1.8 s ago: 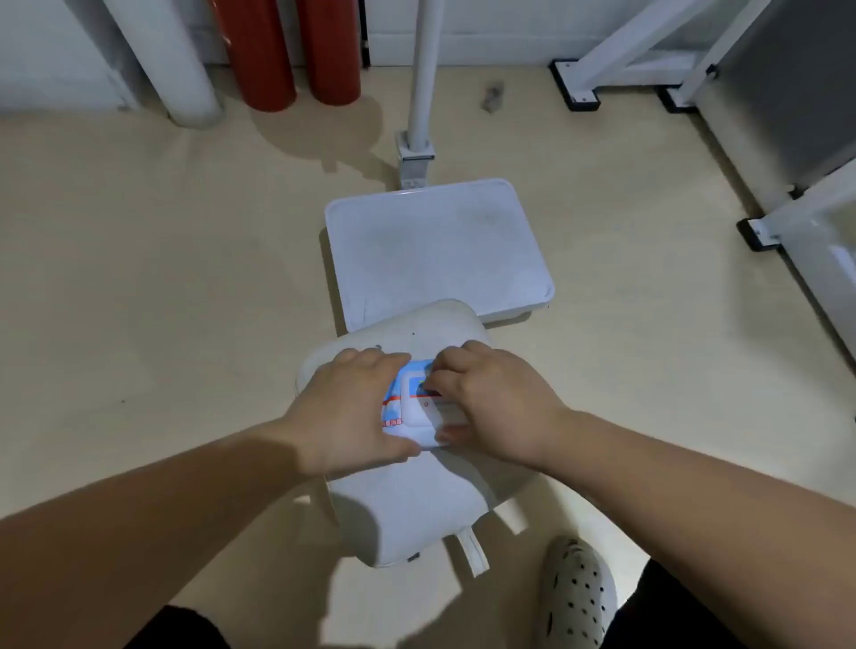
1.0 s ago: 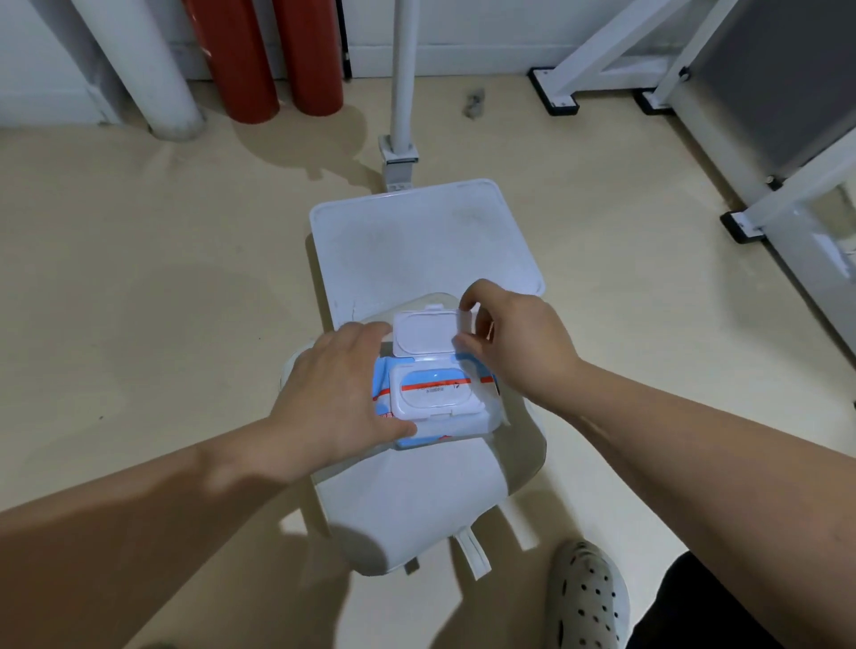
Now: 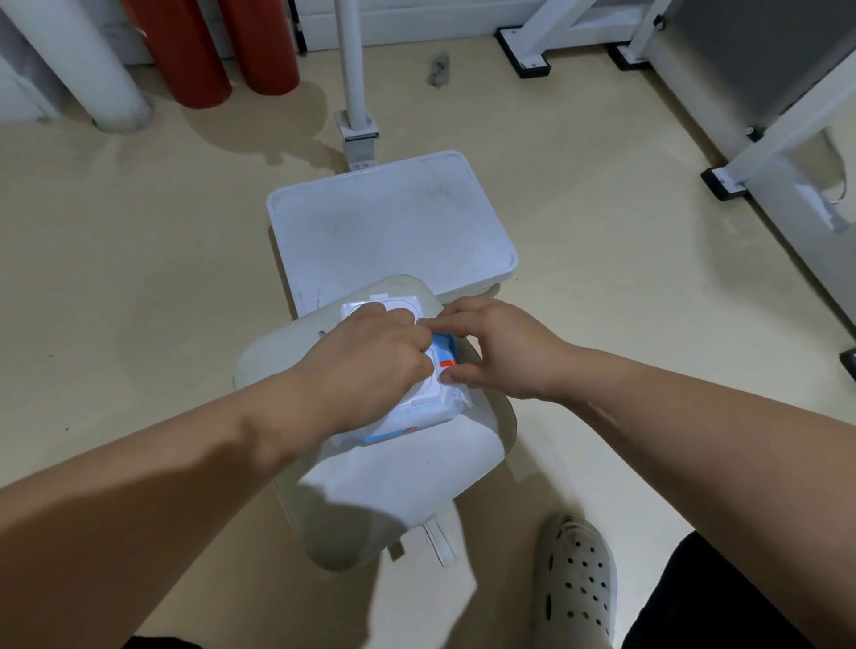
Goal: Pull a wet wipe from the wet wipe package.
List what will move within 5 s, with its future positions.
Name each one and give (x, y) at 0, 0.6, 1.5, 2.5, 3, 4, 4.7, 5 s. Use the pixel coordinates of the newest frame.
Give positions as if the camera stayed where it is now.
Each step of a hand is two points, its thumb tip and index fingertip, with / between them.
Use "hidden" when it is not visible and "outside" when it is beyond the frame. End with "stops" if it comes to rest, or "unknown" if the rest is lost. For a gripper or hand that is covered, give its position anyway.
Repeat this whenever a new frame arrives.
blue and white wet wipe package: (417, 393) (391, 388) (367, 395) (367, 388) (377, 385) (390, 385) stops
white wet wipe: hidden hidden hidden hidden hidden (373, 340) (385, 315) (436, 260)
left hand: (382, 375)/(387, 389) (325, 371)/(317, 383) (327, 392)/(320, 402) (322, 369)/(317, 388) (331, 368)/(319, 386) (374, 393)/(349, 377) (373, 384)/(350, 367) (375, 388)/(364, 358)
right hand: (440, 371)/(418, 322) (432, 370)/(412, 322) (410, 391)/(412, 388) (377, 366)/(383, 375) (378, 366)/(383, 342) (383, 353)/(392, 335) (393, 279)/(410, 297) (452, 210)/(467, 225)

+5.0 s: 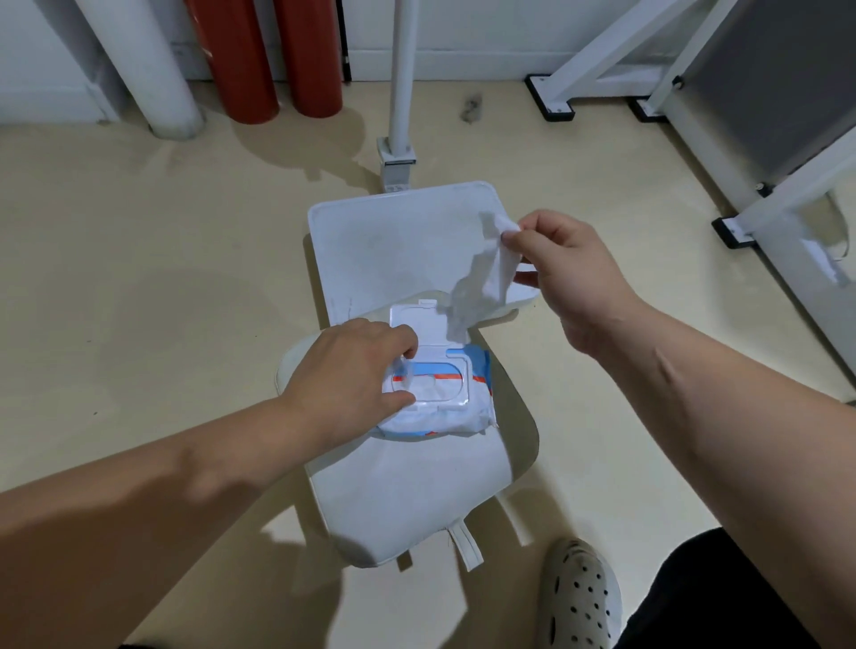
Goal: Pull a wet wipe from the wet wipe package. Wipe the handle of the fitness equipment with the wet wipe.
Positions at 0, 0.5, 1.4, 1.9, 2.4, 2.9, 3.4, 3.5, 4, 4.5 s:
white wet wipe: (487, 278) (497, 345) (463, 255) hidden hidden hidden hidden hidden hidden hidden
left hand: (413, 392)/(407, 363) (419, 393)/(430, 375) (440, 307)/(442, 293) unknown
right hand: (505, 235)/(520, 250) (475, 309)/(475, 327) (468, 246)/(482, 254) unknown

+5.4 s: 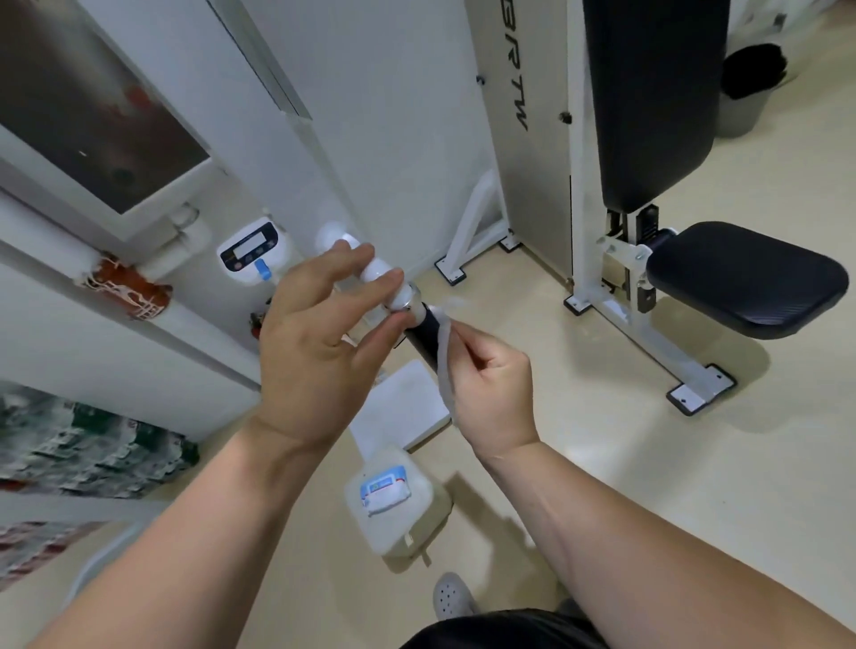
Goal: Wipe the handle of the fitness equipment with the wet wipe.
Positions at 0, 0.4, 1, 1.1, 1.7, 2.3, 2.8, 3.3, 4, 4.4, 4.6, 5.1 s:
white wet wipe: (444, 364) (425, 312) (447, 382) (463, 407) (461, 385) (459, 366) (459, 364) (434, 363) (415, 333) (438, 360) (421, 338) (424, 347)
left hand: (396, 302)/(383, 275) (394, 308)/(377, 279) (402, 297)/(388, 271) (405, 296)/(390, 267) (412, 291)/(394, 261) (420, 287)/(404, 259) (423, 273)/(414, 247) (345, 270)/(384, 263) (323, 282)/(375, 243) (330, 290)/(379, 243) (329, 292)/(380, 250) (347, 298)/(394, 243)
right hand: (446, 324)/(427, 326) (416, 337)/(420, 302) (443, 354)/(442, 322) (459, 372)/(456, 350) (458, 353)/(453, 326) (449, 351)/(453, 331) (453, 337)/(464, 326) (444, 334)/(448, 345) (425, 310)/(433, 304) (444, 336)/(455, 349) (431, 313)/(438, 312) (420, 318)/(431, 313)

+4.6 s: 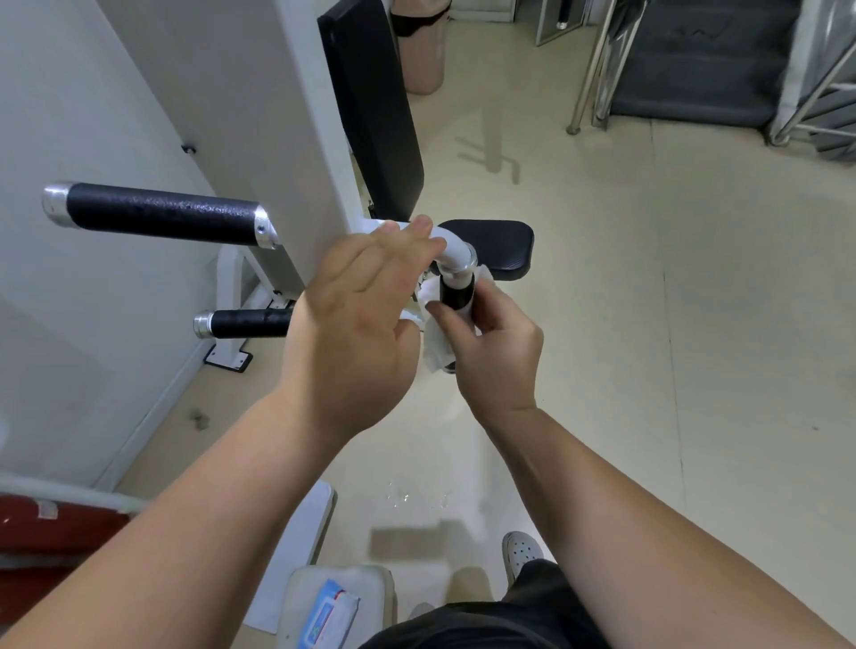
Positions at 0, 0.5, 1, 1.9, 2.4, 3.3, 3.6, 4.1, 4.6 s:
white wet wipe: (440, 335) (459, 334) (485, 352) (489, 366) (489, 356) (493, 355) (489, 349) (479, 357) (486, 359)
left hand: (375, 313)/(423, 240) (396, 311)/(431, 229) (436, 342)/(438, 249) (447, 280)/(443, 255) (448, 304)/(441, 284) (448, 300)/(439, 283) (449, 306)/(442, 285) (449, 309)/(440, 290) (444, 307)/(441, 276)
right hand: (439, 306)/(446, 300) (438, 311)/(448, 300) (465, 347)/(455, 331) (463, 337)/(444, 347) (465, 344)/(463, 361) (468, 355)/(420, 357) (466, 349)/(432, 349) (461, 360)/(433, 350) (461, 364)/(437, 350)

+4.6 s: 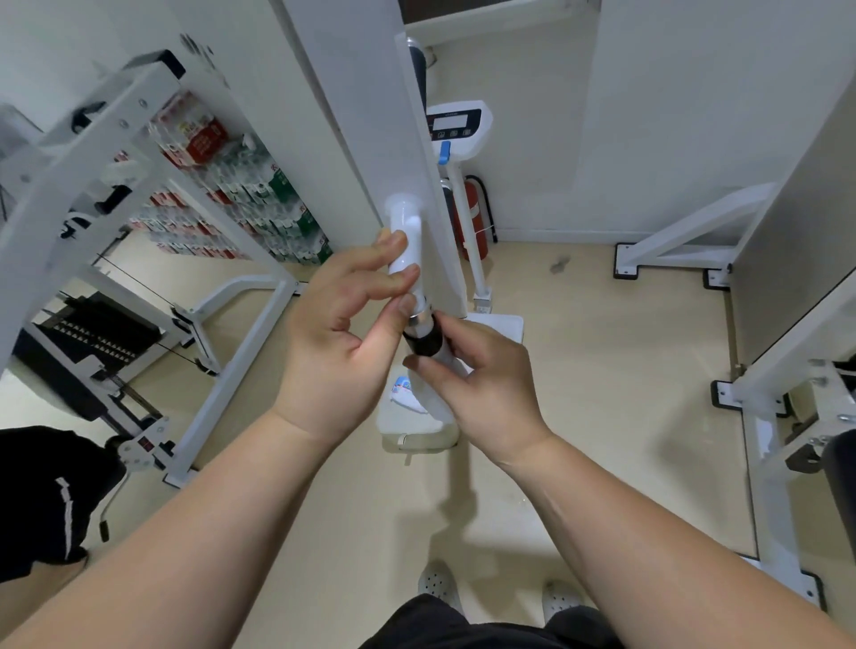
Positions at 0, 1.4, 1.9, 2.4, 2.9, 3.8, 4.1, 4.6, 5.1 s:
white wet wipe: (432, 387) (391, 438) (384, 412) (415, 375) (432, 335) (446, 359) (437, 368) (454, 371) (457, 384)
left hand: (403, 297)/(411, 276) (402, 415)/(394, 424) (385, 432)/(393, 402) (410, 352)/(421, 351) (427, 351)/(448, 332) (445, 355)/(465, 342) (454, 372)/(457, 360) (459, 381)/(482, 362) (481, 393)/(484, 384)
right hand: (422, 361)/(414, 326) (413, 414)/(405, 410) (416, 403)/(412, 406) (425, 371)/(450, 373) (428, 315)/(438, 305) (435, 311)/(437, 288) (444, 315)/(456, 286) (439, 318)/(416, 287) (441, 313)/(429, 283)

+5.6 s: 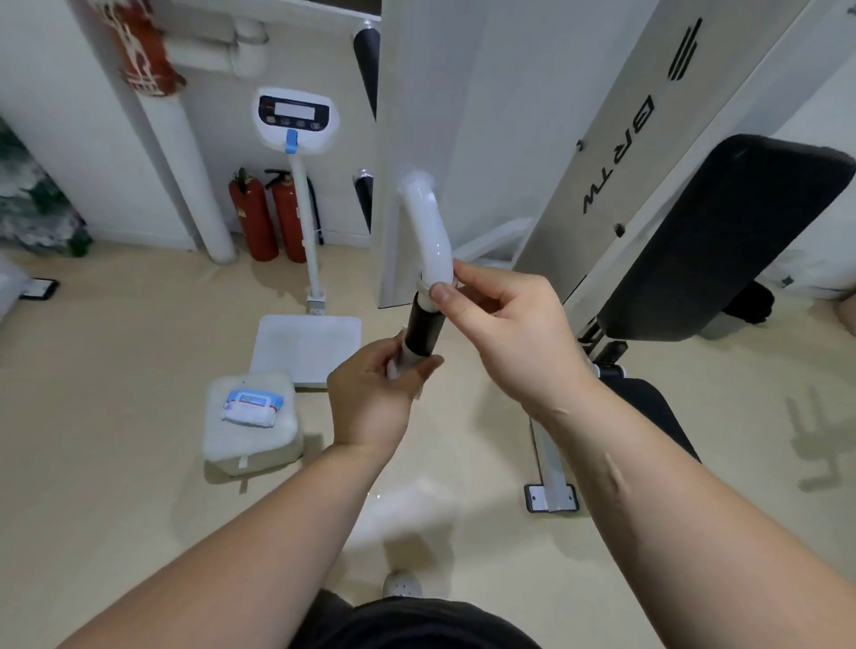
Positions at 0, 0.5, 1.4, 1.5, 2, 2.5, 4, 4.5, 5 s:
white wet wipe: (404, 360) (411, 354) (405, 380) (397, 375) (283, 312) (304, 201) (404, 216) (421, 221) (426, 227)
left hand: (435, 353)/(422, 366) (442, 338)/(433, 351) (406, 382)/(418, 402) (390, 383)/(393, 404) (278, 283)/(296, 307) (289, 169)/(310, 191) (367, 262)/(405, 233) (381, 289)/(425, 239) (376, 296)/(426, 241)
right hand: (441, 288)/(423, 282) (458, 315)/(437, 298) (447, 382)/(431, 351) (440, 386)/(430, 352) (312, 325)/(322, 304) (307, 242)/(330, 225) (384, 232)/(412, 192) (416, 235)/(423, 210) (424, 229)/(434, 219)

